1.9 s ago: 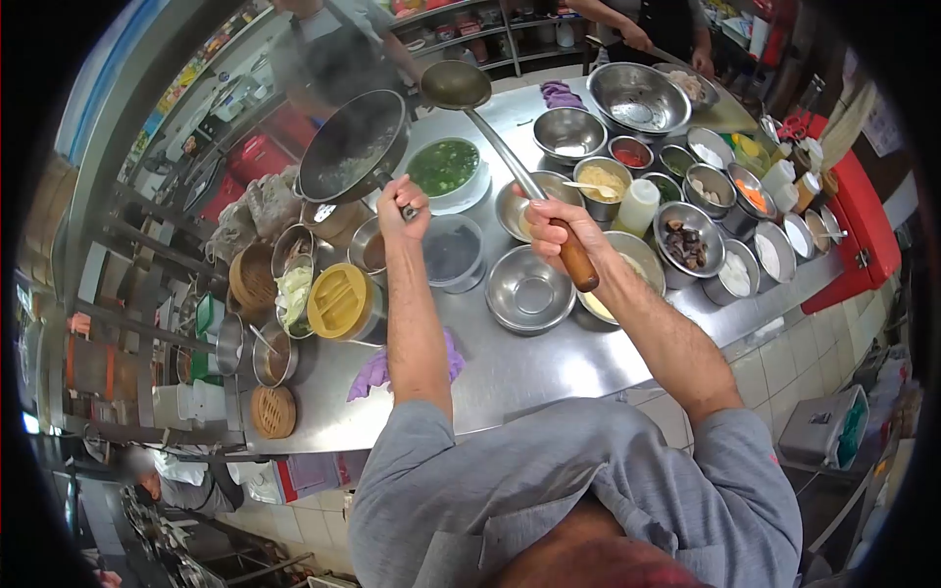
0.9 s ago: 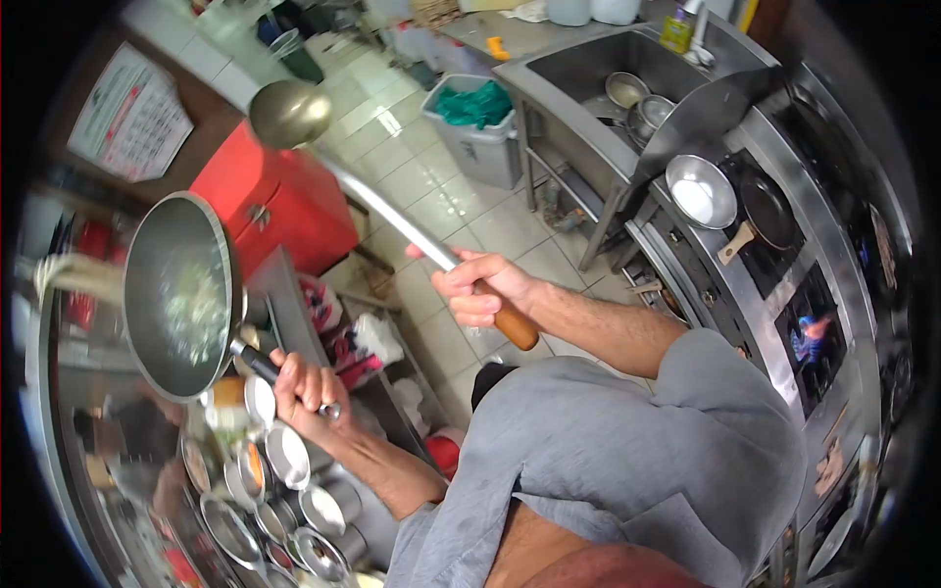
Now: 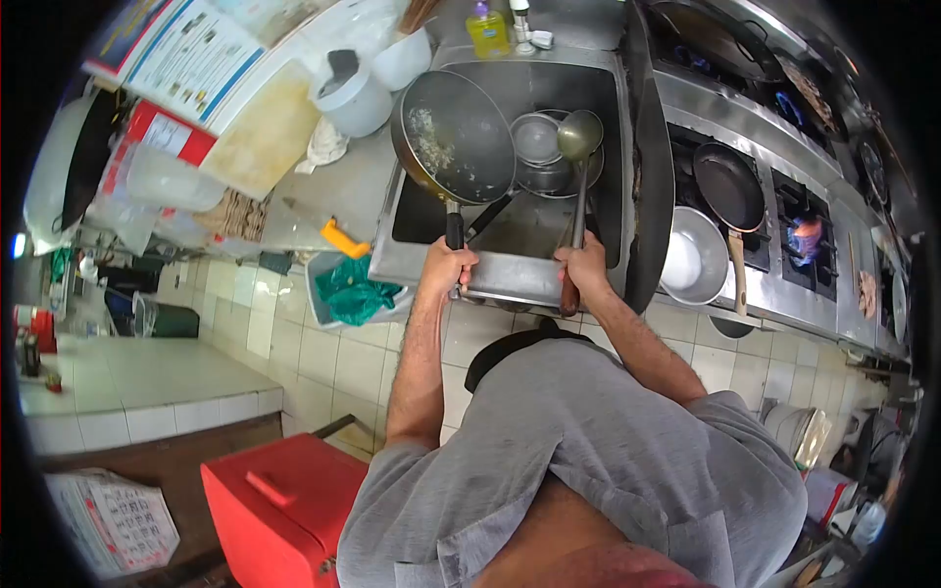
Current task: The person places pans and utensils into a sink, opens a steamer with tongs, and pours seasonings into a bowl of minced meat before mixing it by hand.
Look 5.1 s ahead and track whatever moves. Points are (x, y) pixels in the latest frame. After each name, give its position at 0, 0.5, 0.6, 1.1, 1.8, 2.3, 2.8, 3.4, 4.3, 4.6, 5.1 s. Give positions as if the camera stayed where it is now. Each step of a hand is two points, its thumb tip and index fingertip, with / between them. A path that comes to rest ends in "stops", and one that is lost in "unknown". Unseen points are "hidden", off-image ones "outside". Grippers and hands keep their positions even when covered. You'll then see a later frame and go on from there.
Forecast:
black wok with black handle: (453, 137) (470, 108) (471, 104) (489, 90) (476, 91) (498, 93) (512, 122) (509, 133) (517, 147) (524, 146) (536, 150)
steel ladle with wooden handle: (579, 203) (589, 186) (588, 188) (584, 207) (569, 216) (567, 216) (564, 213) (562, 223) (573, 201) (569, 181) (554, 200)
steel ladle with dark handle: hidden hidden hidden (580, 182) (564, 191) (564, 193) (556, 187) (558, 206) (550, 174) (542, 158) (528, 173)
left hand: (475, 256)/(464, 253) (441, 196)/(436, 191) (435, 187)/(429, 182) (428, 161)/(425, 155) (401, 152)/(402, 146) (417, 101)/(421, 100) (434, 114)/(442, 114) (446, 127)/(444, 129) (459, 191)/(452, 184) (496, 198)/(484, 196) (509, 216)/(505, 212)
right hand: (558, 249)/(567, 238) (577, 198)/(583, 192) (579, 201)/(578, 200) (584, 221)/(589, 224) (584, 230)/(584, 230) (580, 226)/(581, 234) (562, 231)/(565, 237) (556, 227)/(569, 225) (547, 185)/(549, 188) (533, 170)/(535, 172) (517, 210)/(531, 197)

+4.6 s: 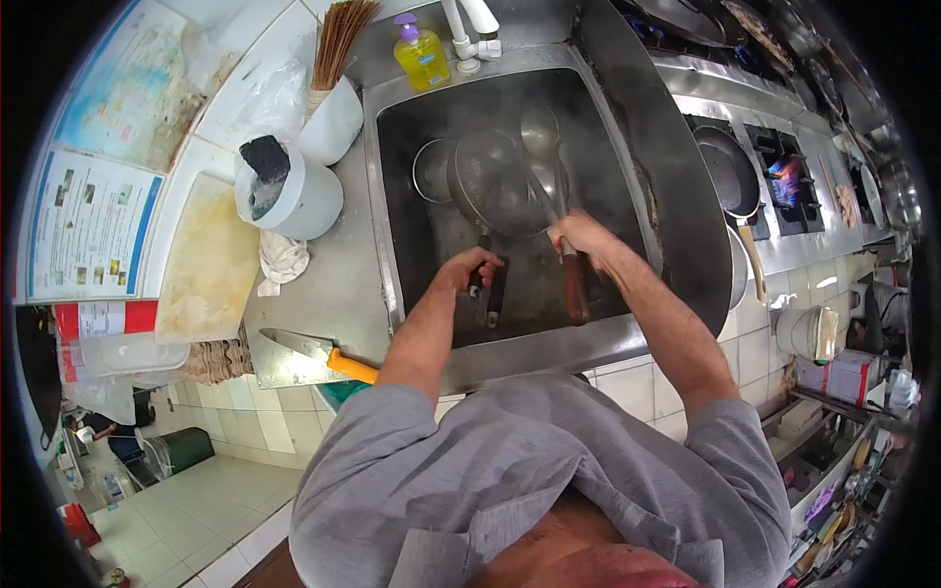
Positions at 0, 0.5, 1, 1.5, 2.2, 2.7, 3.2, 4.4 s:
black wok with black handle: (504, 182) (513, 179) (520, 173) (526, 180) stops
steel ladle with wooden handle: (559, 203) (548, 231) (551, 218) (567, 231) (562, 197) (563, 211) stops
steel ladle with dark handle: (547, 207) (534, 226) (554, 218) (586, 227) (580, 196) (596, 214) stops
small steel bowl: (434, 171) (434, 171) (434, 171) (440, 176) (442, 126) (527, 130) (527, 144) (527, 144)
left hand: (502, 260)/(488, 261) (516, 268)/(509, 263) (518, 266)/(512, 268) (442, 199)/(442, 211) (429, 124)/(420, 126) (486, 130)/(476, 120) (393, 374)/(359, 372) (444, 346)/(417, 334)
right hand: (555, 237)/(556, 238) (551, 288)/(555, 262) (564, 267)/(568, 242) (599, 267)/(599, 234) (577, 232)/(583, 200) (536, 272)/(530, 265) (508, 281)/(513, 272) (456, 227)/(457, 223)

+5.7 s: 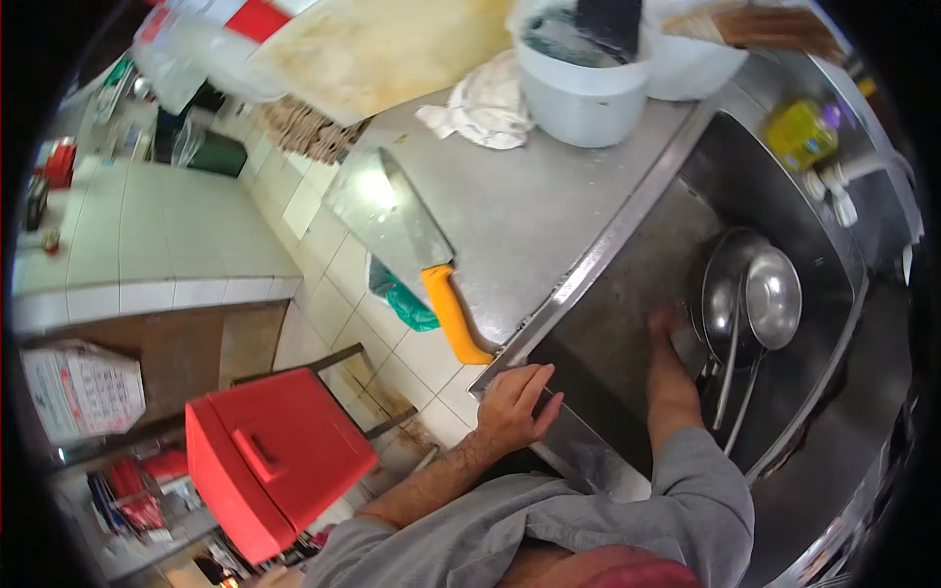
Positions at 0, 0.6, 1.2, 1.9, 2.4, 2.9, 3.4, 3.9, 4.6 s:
knife with orange handle: (429, 253) (429, 253) (429, 253) (448, 266) (646, 437) (640, 480) (605, 537) (513, 282) (481, 402)
white cloth: (487, 106) (487, 106) (487, 106) (487, 106) (487, 106) (487, 106) (502, 105) (460, 172) (461, 163)
clump of food scraps: (665, 316) (666, 328) (331, 306) hidden hidden hidden hidden hidden hidden
left hand: (557, 398)/(551, 367) (553, 404)/(543, 377) (431, 445)/(418, 428) (360, 185)/(356, 167) (305, 237)/(294, 216) (468, 251)/(470, 208) (501, 110)/(520, 61) (436, 177)/(454, 154) (473, 126)/(451, 89)
right hand: (653, 310)/(663, 301) (659, 309)/(657, 307) (338, 293)/(329, 282) (469, 356)/(459, 304) (590, 505)/(629, 484) (589, 539)/(615, 519) outside/(570, 587) (480, 421)/(508, 390) (455, 485)/(474, 473)

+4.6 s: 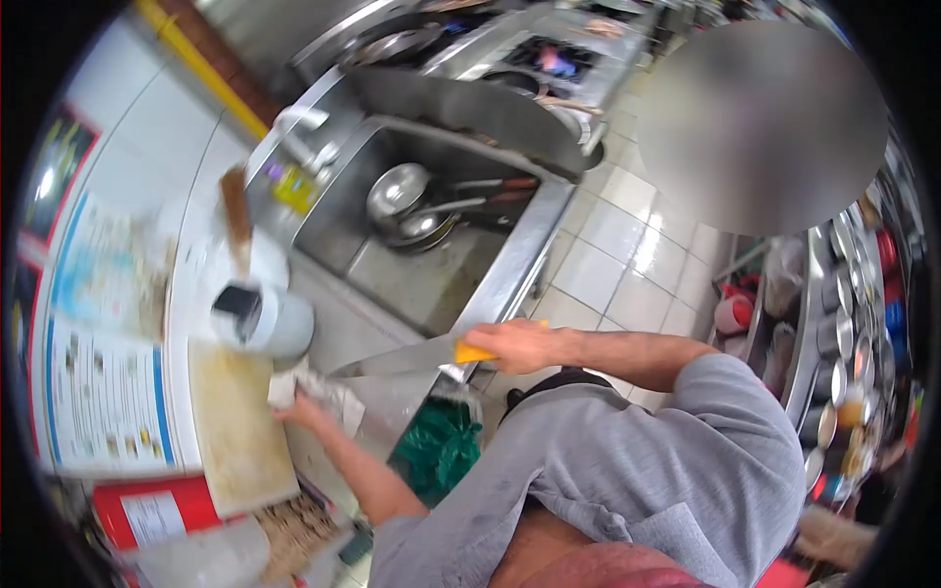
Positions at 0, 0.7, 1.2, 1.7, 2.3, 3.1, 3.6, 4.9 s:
knife with orange handle: (426, 356) (887, 261) hidden hidden hidden hidden hidden hidden
left hand: (293, 381)/(273, 393) (611, 202)/(594, 183) (642, 265)/(635, 253) (642, 265)/(629, 256) (618, 148)/(603, 154) (593, 111)/(591, 113) (602, 131)/(597, 133) (689, 15)/(686, 13)
right hand: (499, 363)/(468, 346) (895, 315)/(898, 288) unknown

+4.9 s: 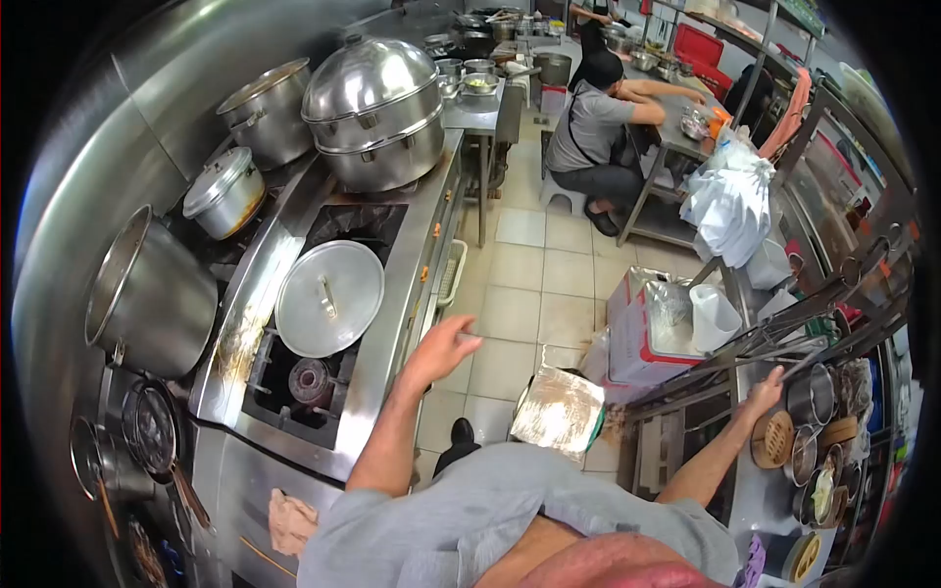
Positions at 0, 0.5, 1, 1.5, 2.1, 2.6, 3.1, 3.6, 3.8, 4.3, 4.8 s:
long metal tongs: (787, 357) (638, 257) (553, 172) (596, 138) (558, 73) (495, 12) (440, 13) (431, 14) (416, 16) (389, 25) (390, 15)
domed steel steamer lid: (370, 88) (370, 88) (370, 88) (379, 87) (353, 79) (307, 84) (297, 86) (300, 89) (293, 93) (290, 91) (296, 83)
bamboo basket of white dumplings: hidden hidden hidden hidden (412, 72) (412, 72) (412, 72) (404, 68) (388, 54) (364, 80) (362, 82)
left hand: (477, 344)/(472, 319) (524, 263)/(533, 230) (502, 206)/(504, 191) (374, 30)/(362, 28) (325, 22)/(317, 21) (275, 38)/(265, 40) (263, 43)/(256, 46) (259, 46)/(253, 49) stops
right hand: (780, 368)/(769, 374) (652, 248)/(645, 252) (547, 163)/(548, 158) (601, 118)/(592, 126) (570, 56)/(558, 60) outside outside outside outside outside outside

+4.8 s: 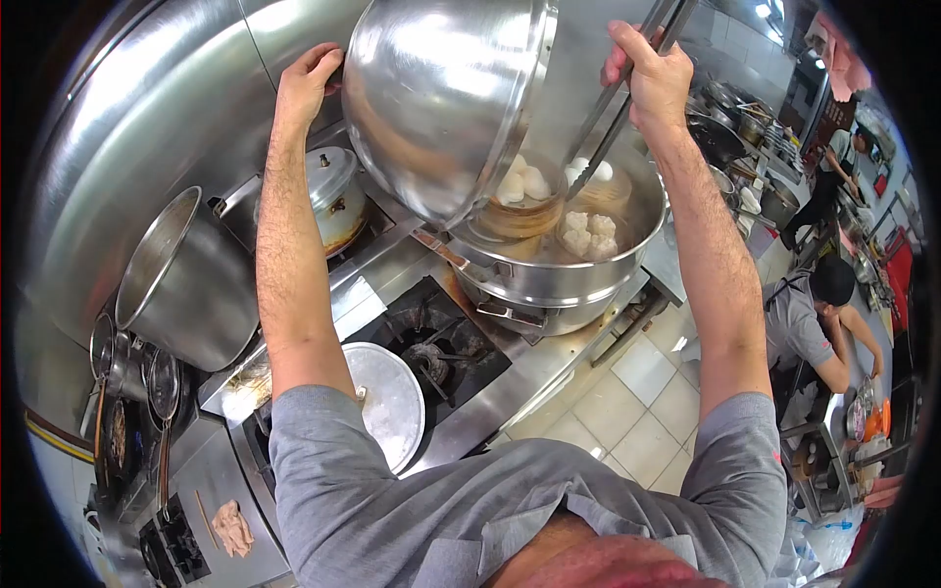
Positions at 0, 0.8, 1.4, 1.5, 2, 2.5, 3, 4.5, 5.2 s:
long metal tongs: (625, 88) (739, 116) (735, 128) (744, 132) (709, 144) (726, 145) (816, 358) outside hidden
domed steel steamer lid: (445, 103) (436, 90) (442, 102) (450, 104) (461, 108) (456, 109) (543, 137) hidden hidden
bamboo basket of white dumplings: (519, 193) (602, 201) (602, 199) (607, 183) (598, 218) (605, 217) (605, 217) hidden hidden
left hand: (338, 51)/(338, 46) (335, 51)/(335, 47) (341, 49)/(339, 44) (345, 47)/(343, 42) (354, 43)/(348, 39) (356, 44)/(350, 39) (479, 34)/(464, 17) (568, 484)/(567, 476) (566, 523)/(566, 516)
right hand: (615, 26)/(620, 38) (731, 72)/(731, 87) (728, 74)/(730, 87) (746, 71)/(746, 84) (704, 76)/(705, 85) (748, 63)/(749, 83) (795, 350)/(790, 354) unknown

